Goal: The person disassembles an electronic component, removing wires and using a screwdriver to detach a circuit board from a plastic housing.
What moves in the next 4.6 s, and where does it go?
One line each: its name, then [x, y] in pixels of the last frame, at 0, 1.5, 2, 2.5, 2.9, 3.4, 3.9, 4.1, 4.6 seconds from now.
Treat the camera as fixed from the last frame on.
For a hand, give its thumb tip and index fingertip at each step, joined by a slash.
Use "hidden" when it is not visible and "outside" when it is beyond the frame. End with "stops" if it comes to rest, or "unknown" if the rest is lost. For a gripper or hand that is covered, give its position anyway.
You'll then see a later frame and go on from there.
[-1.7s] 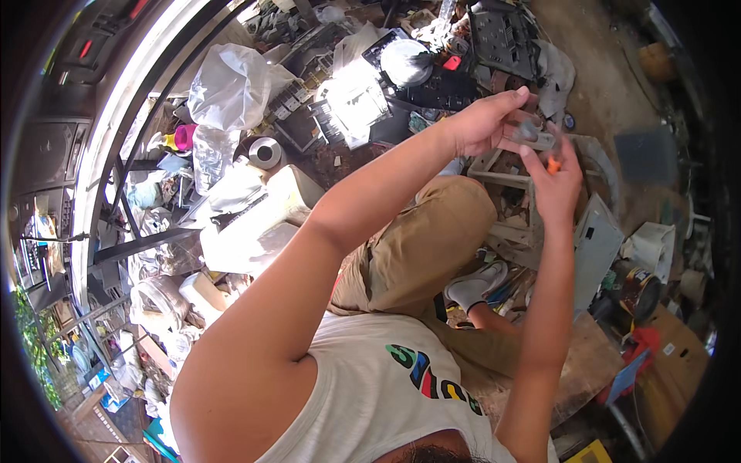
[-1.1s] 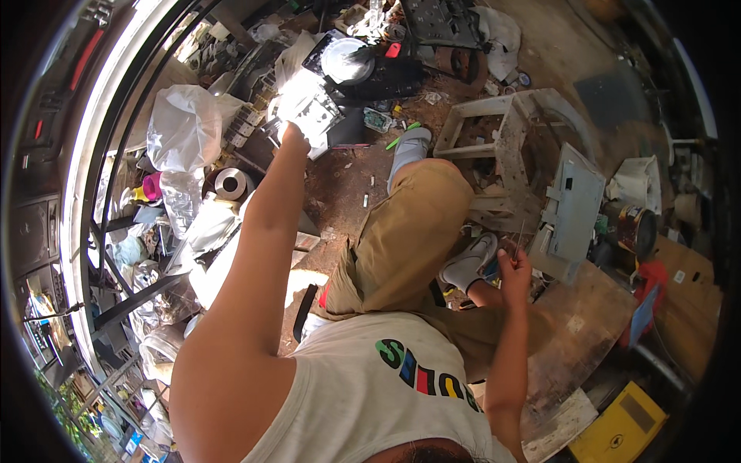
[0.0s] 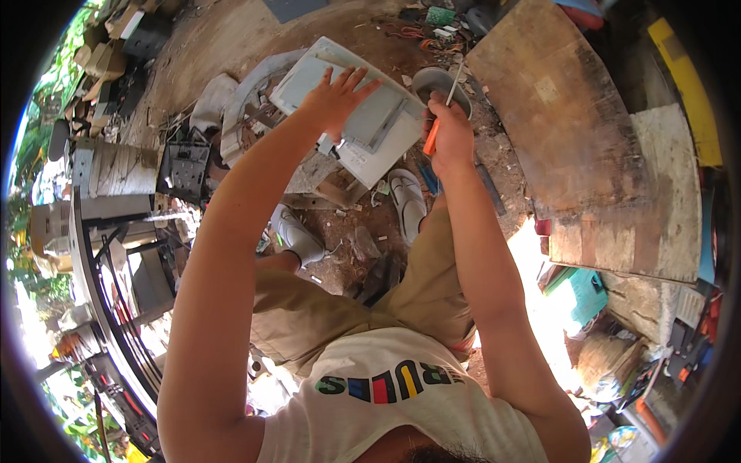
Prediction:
orange-handled screwdriver: [440, 118] [416, 110] [351, 92] [344, 77] [337, 65] [353, 67] [342, 115] [338, 134] [347, 131]
metal housing with green circuit boards: [353, 106] [341, 115] [319, 107] [338, 96] [339, 93] [349, 92] [336, 95] stops
left hand: [334, 135]/[379, 80] [311, 130]/[351, 84] [334, 171]/[314, 150] [292, 144]/[283, 140] [326, 136]/[325, 140] [320, 141]/[322, 148] [312, 138]/[317, 144] [315, 134]/[320, 132] [340, 143]/[308, 120]
right hand: [432, 101]/[429, 96] [403, 121]/[418, 113] [339, 132]/[364, 103] [330, 117]/[356, 76] [329, 115]/[358, 72] [334, 110]/[368, 72] [331, 122]/[345, 111] [329, 150]/[343, 149] [339, 141]/[353, 147]

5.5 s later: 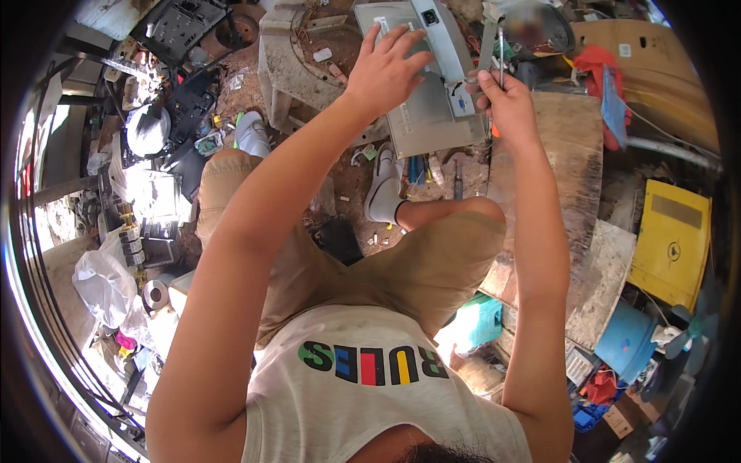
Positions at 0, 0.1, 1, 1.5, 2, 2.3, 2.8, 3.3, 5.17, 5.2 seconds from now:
orange-handled screwdriver: [500, 79] [503, 73] [506, 89] [511, 97] [516, 105] [528, 98] [564, 100] [566, 91] [656, 222] [651, 225]
metal housing with green circuit boards: [446, 52] [448, 52] [475, 66] [477, 51] [489, 66] [494, 62] [492, 55] [502, 55] [623, 143] [617, 140]
flat grey display panel: [419, 98] [419, 98] [419, 98] [419, 98] [419, 98] [419, 98] [419, 98] [422, 78] stops
left hand: [418, 73]/[427, 57] [423, 59]/[433, 50] [465, 50]/[476, 38] [453, 102]/[453, 80] [472, 102]/[471, 98] [463, 102]/[467, 97] [434, 92]/[428, 67] [411, 121]/[414, 82] [419, 109]/[412, 48] [426, 103]/[418, 43]
right hand: [479, 71]/[470, 79] [482, 69]/[474, 77] [474, 102]/[490, 93] [478, 100]/[496, 96] [486, 103]/[501, 98] [503, 99]/[513, 102] [549, 85]/[542, 91] [545, 86]/[542, 92] [656, 201]/[649, 204] [653, 202]/[645, 201]

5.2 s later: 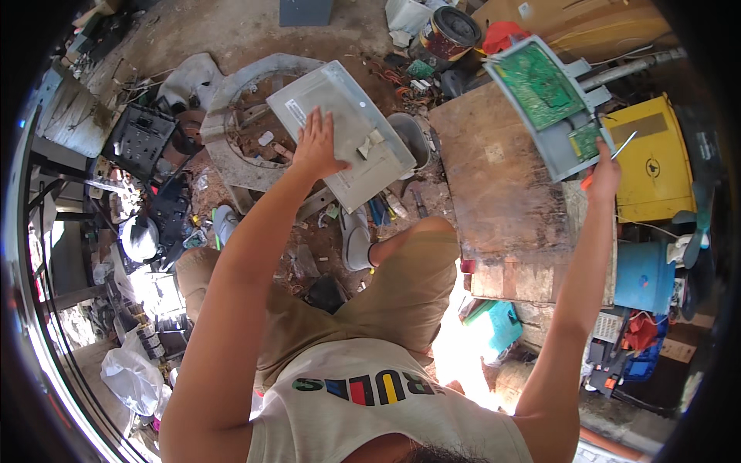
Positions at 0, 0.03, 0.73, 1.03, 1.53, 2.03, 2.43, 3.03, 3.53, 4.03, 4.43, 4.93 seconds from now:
orange-handled screwdriver: [609, 160] [603, 166] [483, 207] [438, 226] [361, 279] [359, 264] [454, 189] hidden hidden hidden hidden hidden
metal housing with green circuit boards: [549, 106] [541, 107] [363, 171] [331, 171] [287, 197] [281, 196] [207, 173] [225, 149] [239, 142] [273, 147] [288, 137] [271, 135]
yellow and black pliers: hidden hidden hidden hidden hidden hidden hidden [406, 249] [404, 250] [492, 195] [338, 183] [291, 170]
left hand: [350, 163]/[328, 114] [353, 157]/[330, 108] [202, 162]/[228, 144] [300, 213]/[307, 188] [272, 221]/[306, 193] [247, 214]/[290, 188] [192, 190]/[223, 167] [227, 157]/[253, 146] [245, 150]/[263, 141] [266, 157]/[296, 159] [258, 156]/[299, 159] [233, 153]/[293, 145]
right hand: [600, 141]/[595, 148] [595, 144]/[589, 148] [459, 199]/[453, 189] [411, 215]/[408, 205] [312, 275]/[344, 240] [317, 259]/[345, 223] [428, 197]/[430, 185] [390, 259]/[396, 258] [404, 256]/[412, 260] [480, 208]/[478, 203] [386, 186]/[367, 167] [349, 176]/[311, 153]

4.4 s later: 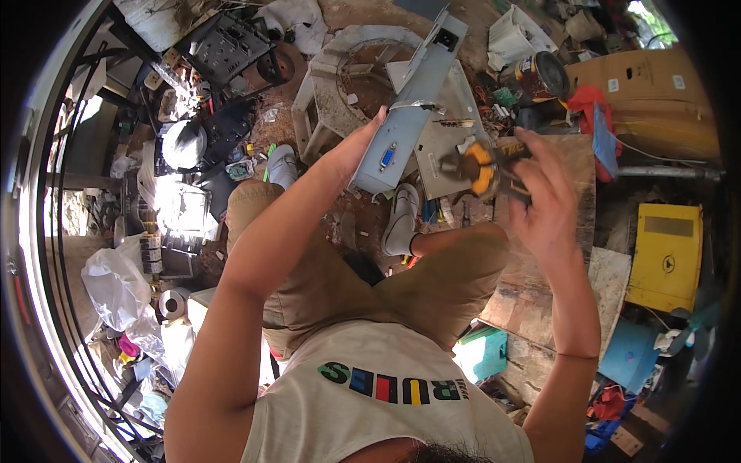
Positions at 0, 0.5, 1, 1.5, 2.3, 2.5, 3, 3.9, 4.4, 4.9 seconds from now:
metal housing with green circuit boards: [411, 104] [411, 95] [417, 99] [417, 103] [429, 140] [437, 107] [292, 60] [286, 57] stops
yellow and black pliers: [480, 168] [451, 137] [447, 142] [446, 150] [448, 165] [451, 151] [433, 163] [429, 150] [427, 153] [436, 139]
left hand: [379, 108]/[407, 128] [374, 93]/[417, 113] [385, 98]/[424, 117] [385, 102]/[420, 113] [406, 141]/[431, 141] [401, 116]/[422, 123] [284, 80]/[319, 62] [277, 87]/[299, 50] [282, 78]/[303, 54] [291, 80]/[301, 47]
right hand: [518, 188]/[518, 166] [502, 167]/[491, 133] [506, 168]/[492, 133] [504, 183]/[488, 144] [503, 174]/[495, 157] [509, 154]/[496, 136] [452, 215]/[454, 180] [440, 205]/[448, 169] [442, 201]/[445, 171] [458, 193]/[459, 161]

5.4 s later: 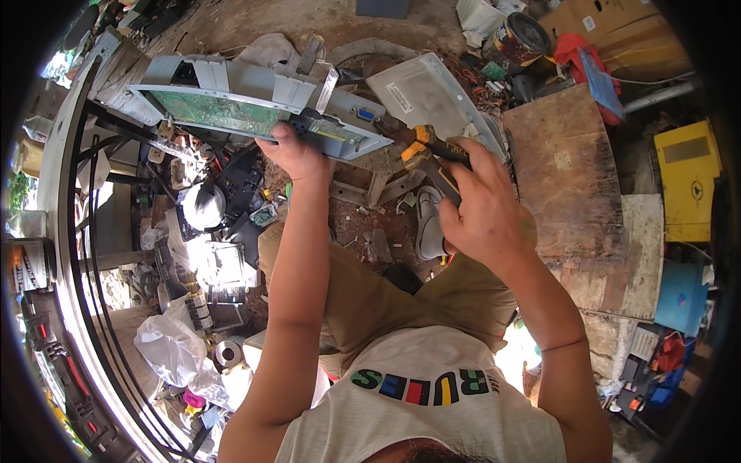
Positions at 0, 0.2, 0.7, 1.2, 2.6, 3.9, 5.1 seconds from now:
metal housing with green circuit boards: [264, 106] [262, 107] [261, 106] [279, 99] [327, 97] [337, 93] [340, 95]
yellow and black pliers: [420, 145] [420, 145] [423, 142] [458, 124] hidden hidden hidden
left hand: [277, 134]/[265, 97] [275, 136]/[260, 100] [269, 137]/[269, 96] [263, 116]/[293, 88] [329, 105]/[329, 98] [340, 103]/[337, 95] [341, 103]/[339, 95]
right hand: [450, 198]/[445, 163] [449, 196]/[444, 162] [457, 185]/[451, 156] [463, 155]/[468, 145] [419, 144]/[425, 131] [424, 141]/[436, 130] [421, 140]/[427, 130]

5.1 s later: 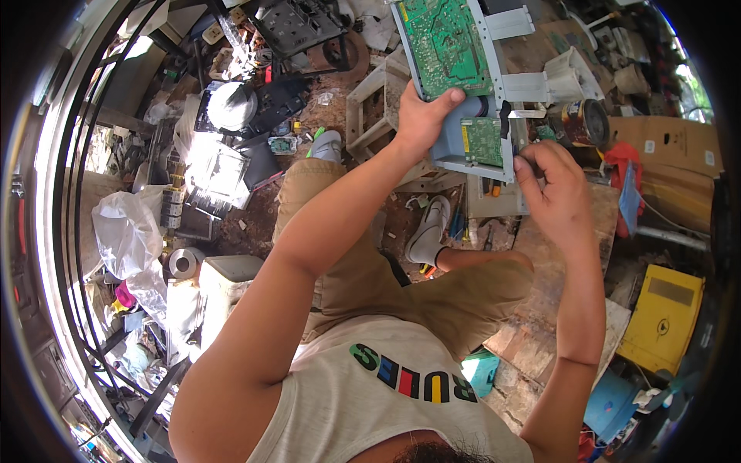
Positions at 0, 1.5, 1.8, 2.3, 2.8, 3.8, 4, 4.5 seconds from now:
left hand: [462, 89]/[450, 80] [457, 96]/[441, 82] [465, 97]/[447, 83] [469, 101]/[450, 85] stops
right hand: [519, 163]/[526, 159] [518, 147]/[525, 143] [518, 153]/[522, 151] stops

